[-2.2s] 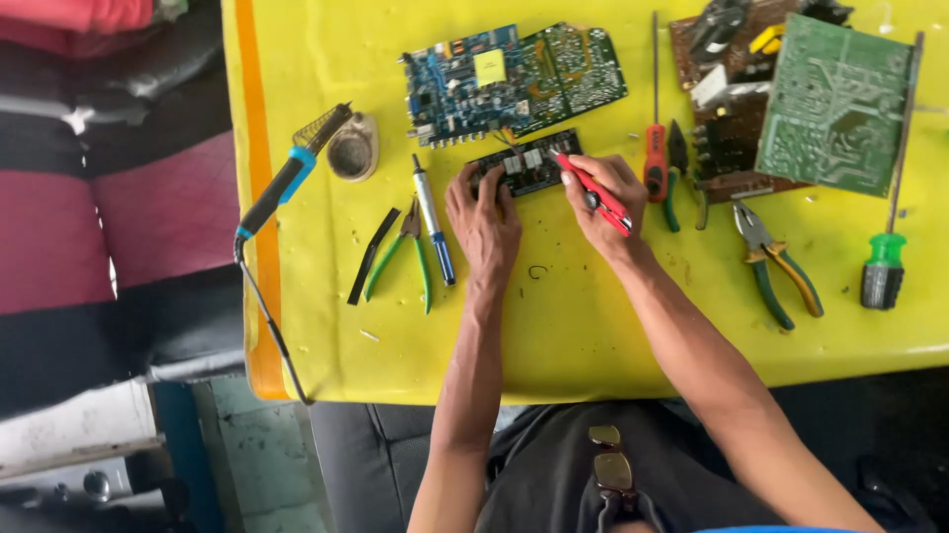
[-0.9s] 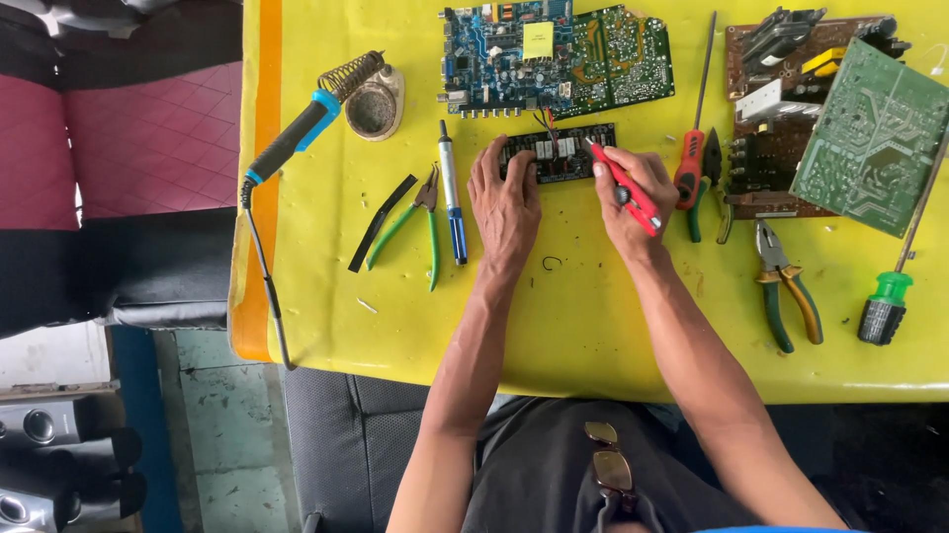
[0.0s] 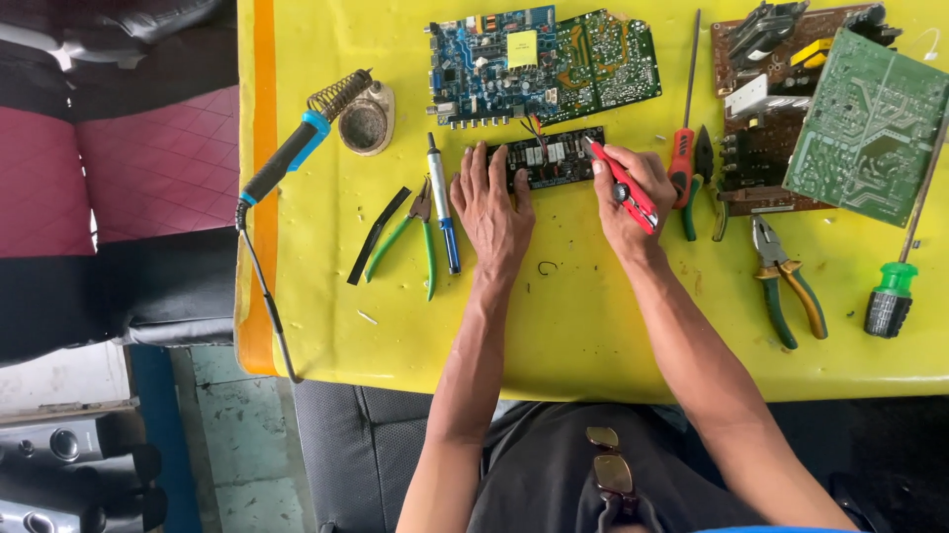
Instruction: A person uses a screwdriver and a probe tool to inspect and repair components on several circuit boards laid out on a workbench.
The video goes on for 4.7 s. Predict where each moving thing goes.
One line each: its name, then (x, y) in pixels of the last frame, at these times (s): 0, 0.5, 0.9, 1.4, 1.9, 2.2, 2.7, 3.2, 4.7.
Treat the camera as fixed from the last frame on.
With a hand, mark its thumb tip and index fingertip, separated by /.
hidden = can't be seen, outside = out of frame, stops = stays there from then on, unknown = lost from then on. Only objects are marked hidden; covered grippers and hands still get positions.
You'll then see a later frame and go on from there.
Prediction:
red utility knife: (624, 188) (621, 190) (622, 190) (625, 192) (609, 202) (615, 206) (611, 213) (612, 218) (636, 212)
left hand: (521, 171)/(502, 147) (520, 173)/(518, 159) (520, 179)/(524, 170) (520, 179)/(519, 161) (534, 192)/(532, 171) (545, 187)/(535, 170) (541, 179)/(534, 173) (545, 190)/(538, 176) (537, 183)/(526, 171)
right hand: (599, 161)/(607, 151) (600, 162)/(606, 152) (597, 163)/(603, 153) (601, 166)/(604, 156) (581, 178)/(581, 168) (585, 185)/(586, 175) (582, 189)/(585, 180) (585, 194)/(585, 185) (608, 194)/(613, 174)

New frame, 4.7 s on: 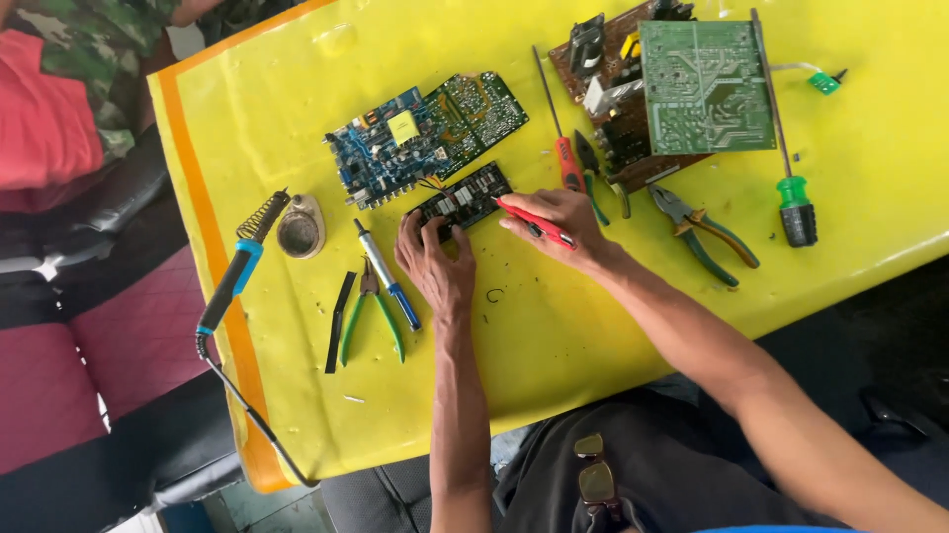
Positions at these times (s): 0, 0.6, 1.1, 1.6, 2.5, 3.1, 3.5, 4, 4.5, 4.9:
red utility knife: (537, 224) (543, 203) (544, 202) (524, 193) stops
blue and silver desoldering pump: (385, 275) (385, 275) (390, 264) (436, 267) (422, 270) (418, 263) (426, 256) (420, 263) (416, 272) (414, 271)
orange-red handled screwdriver: (564, 144) (564, 144) (564, 144) (564, 144) (564, 144) (564, 144) (548, 153) (571, 162) (585, 194) (524, 226)
left hand: (455, 229)/(442, 222) (441, 244)/(427, 236) (400, 279)/(389, 282) (444, 286)/(431, 271) (437, 256)/(422, 248) (433, 247)/(416, 242) (442, 243)/(426, 234) (434, 246)/(420, 241) (427, 253)/(415, 249) (426, 252)/(414, 248)
right hand: (504, 218)/(500, 201) (550, 187)/(526, 189) (559, 182)/(533, 174) (439, 259)/(427, 247) (555, 202)/(545, 189) (584, 194)/(549, 168) (564, 201)/(540, 167) (572, 182)/(582, 169) (586, 198)/(585, 174) (508, 239)/(514, 229)

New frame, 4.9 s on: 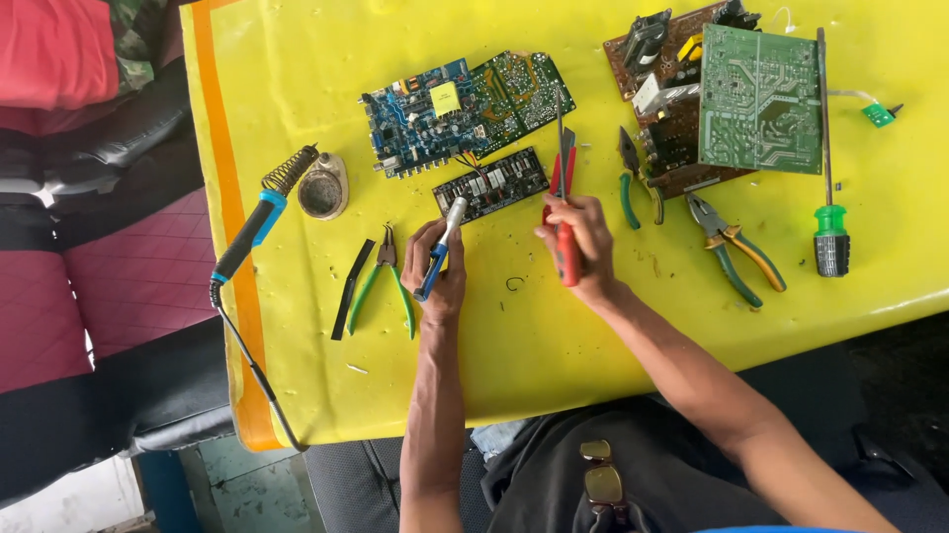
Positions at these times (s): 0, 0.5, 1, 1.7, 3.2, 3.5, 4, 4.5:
red utility knife: (562, 176) (589, 147) stops
orange-red handled screwdriver: (565, 216) (591, 195) (594, 216) (622, 225) (610, 218) (610, 218) (619, 219) (612, 223)
right hand: (539, 228)/(548, 219) (568, 208)/(581, 207) (570, 221)/(571, 217) (586, 232)/(585, 219) (589, 218)/(580, 210) stops

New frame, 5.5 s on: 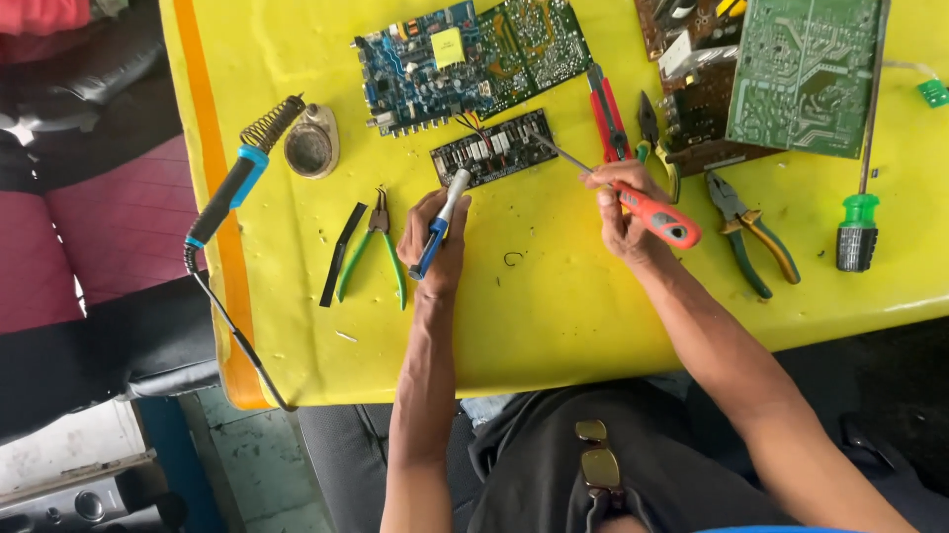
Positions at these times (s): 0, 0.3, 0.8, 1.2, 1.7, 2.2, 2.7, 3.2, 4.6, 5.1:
right hand: (602, 192)/(592, 180) (602, 197)/(593, 185) (605, 196)/(594, 183) (598, 196)/(590, 183) (601, 194)/(592, 181) (607, 204)/(596, 190) (599, 206)/(591, 192) (607, 203)/(598, 191) (606, 199)/(596, 190) (596, 210)/(587, 197)

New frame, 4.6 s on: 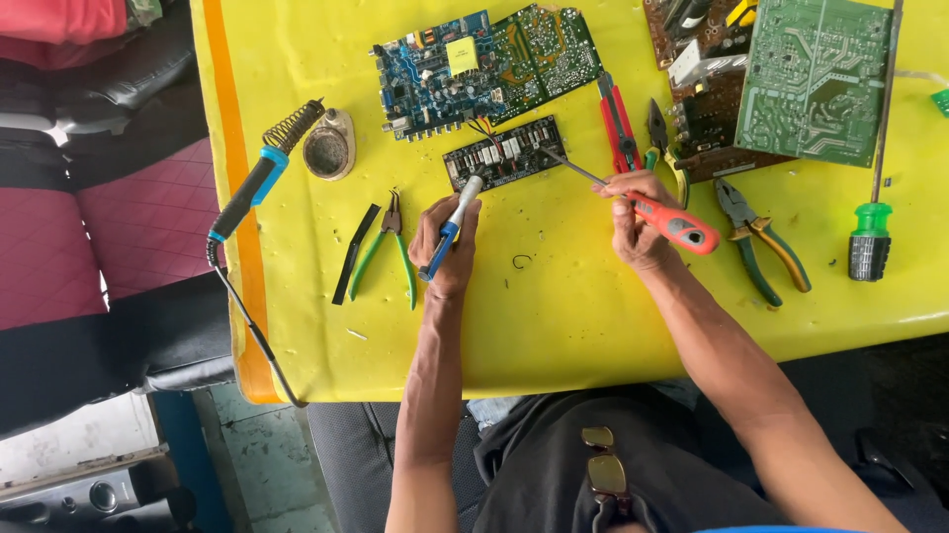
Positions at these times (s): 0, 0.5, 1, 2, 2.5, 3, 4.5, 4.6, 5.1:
orange-red handled screwdriver: (636, 203) (625, 211) (615, 208) (619, 211) (619, 209) (623, 214) (612, 213) stops
left hand: (478, 204)/(457, 203) (474, 204)/(455, 203) (473, 204)/(454, 206) (454, 201)/(444, 210) stops
right hand: (615, 202)/(606, 194) (605, 213)/(597, 200) (599, 212)/(591, 197) (602, 217)/(593, 203) (602, 218)/(592, 204) (606, 224)/(596, 209) (594, 218)/(586, 202) (596, 215)/(589, 199) (599, 213)/(592, 198)

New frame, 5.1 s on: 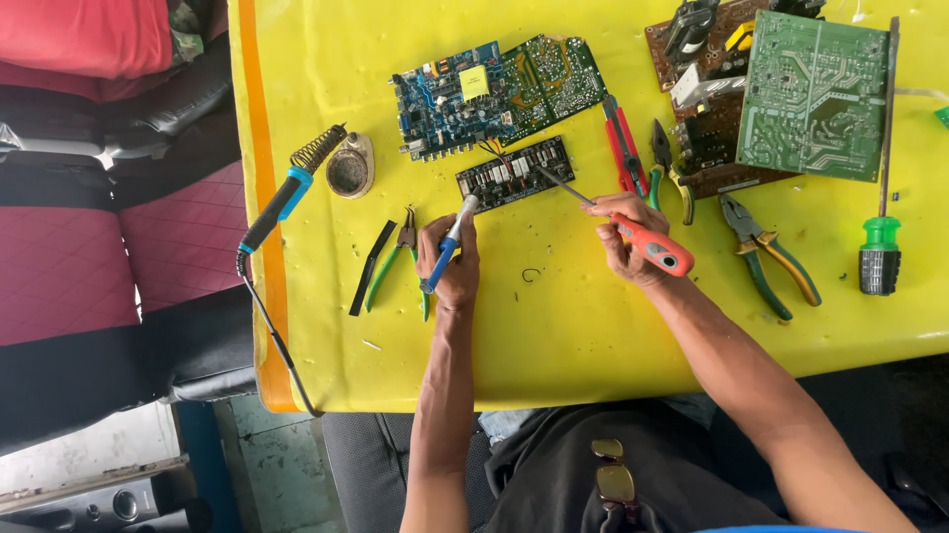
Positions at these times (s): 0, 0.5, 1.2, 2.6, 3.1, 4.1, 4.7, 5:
orange-red handled screwdriver: (618, 224) (636, 222) (639, 218) (633, 217) (631, 218) (635, 220) (614, 225) (614, 231)
right hand: (603, 227)/(596, 214) (612, 226)/(604, 212) (619, 218)/(609, 210) (614, 218)/(607, 208) (613, 221)/(604, 210) (615, 220)/(606, 209) (599, 229)/(593, 216) (596, 234)/(589, 221)

